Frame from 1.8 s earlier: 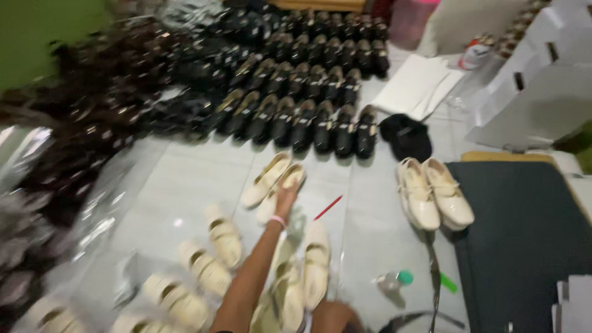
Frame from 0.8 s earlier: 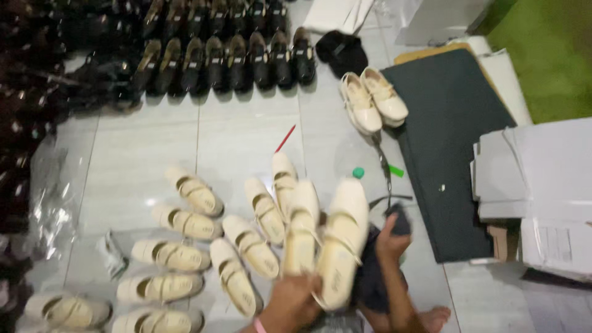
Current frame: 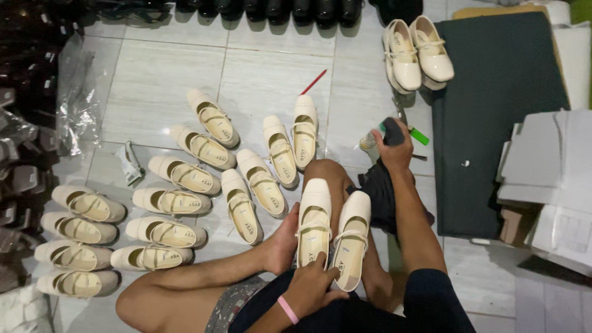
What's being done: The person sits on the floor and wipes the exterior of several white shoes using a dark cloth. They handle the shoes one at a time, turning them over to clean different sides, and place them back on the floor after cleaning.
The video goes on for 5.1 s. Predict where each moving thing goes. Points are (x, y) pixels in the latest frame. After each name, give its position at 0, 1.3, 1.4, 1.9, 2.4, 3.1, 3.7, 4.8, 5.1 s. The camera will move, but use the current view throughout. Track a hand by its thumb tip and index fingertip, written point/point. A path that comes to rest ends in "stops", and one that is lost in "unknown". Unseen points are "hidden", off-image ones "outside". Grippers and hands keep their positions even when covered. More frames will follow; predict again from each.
cream Mary Jane shoe: (314, 225) (279, 240) (265, 245) (223, 248) (294, 223) (317, 224) (342, 259) (302, 225) (303, 226)
cream Mary Jane shoe: (352, 239) (243, 304) stops
dark cloth: (381, 192) (386, 205) (380, 204) (366, 211) (332, 272) stops
small clear bottle with green cap: (374, 138) (426, 149) (399, 148) (356, 172) (346, 181) stops
left hand: (347, 298)/(338, 277) (240, 240)/(279, 212) (218, 247)/(267, 214) (167, 263)/(227, 216) (316, 272)/(315, 250) (234, 289)/(238, 265) outside/(216, 288) (283, 328)/(284, 314) outside/(293, 313)
right hand: (372, 130)/(387, 120) (454, 149)/(435, 141) (447, 142)/(444, 154) (379, 168)/(390, 169) (292, 282)/(302, 234) (318, 281)/(315, 224) outside/(353, 274) (326, 268)/(323, 232) (334, 265)/(324, 233)

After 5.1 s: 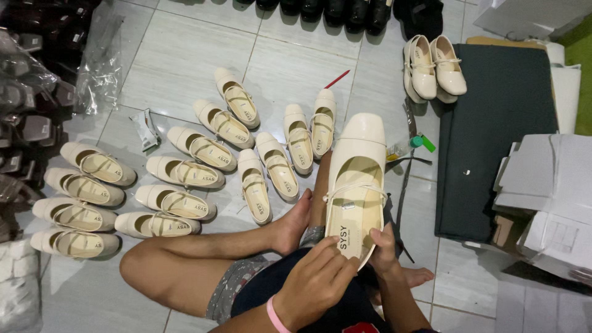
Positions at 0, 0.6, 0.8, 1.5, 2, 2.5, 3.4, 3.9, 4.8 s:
cream Mary Jane shoe: (356, 190) (347, 194) (339, 199) (336, 218) (339, 223) (334, 222) stops
dark cloth: (390, 236) (390, 236) (390, 236) (375, 254) (374, 256) (375, 251) (379, 251) stops
left hand: (349, 276)/(359, 256) (347, 287)/(355, 251) (346, 289)/(329, 193) (327, 277)/(345, 249) (332, 277)/(348, 257) (335, 276)/(347, 258) (329, 283)/(346, 258) (331, 282)/(345, 257) (333, 222)/(332, 210)
right hand: (374, 232)/(360, 206) (358, 236)/(350, 209) (352, 240)/(351, 206) (363, 236)/(364, 234) (344, 235)/(360, 242) (341, 234)/(355, 240) (344, 236)/(355, 237) (342, 235)/(352, 232) (378, 230)/(373, 227)

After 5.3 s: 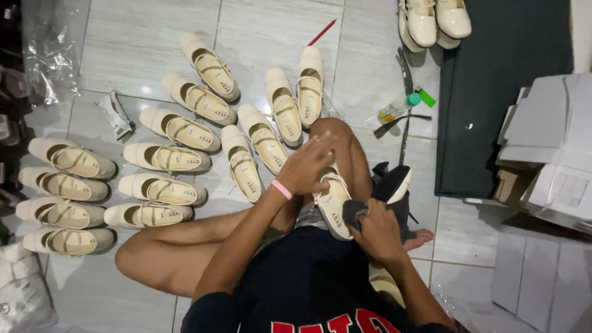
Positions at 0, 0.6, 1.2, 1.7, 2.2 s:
cream Mary Jane shoe: (331, 197) (334, 206) (325, 210) (326, 212) (327, 201)
dark cloth: (379, 211) (387, 199) (379, 206) (381, 205) (398, 185)
left hand: (329, 182)/(334, 158) (312, 239)/(320, 204) (310, 236)/(310, 221) (313, 229)/(314, 216) (311, 233)/(306, 211)
right hand: (352, 229)/(359, 219) (370, 214)/(375, 208) (343, 223)/(344, 216) (341, 224)/(342, 219) (423, 126)/(430, 133)

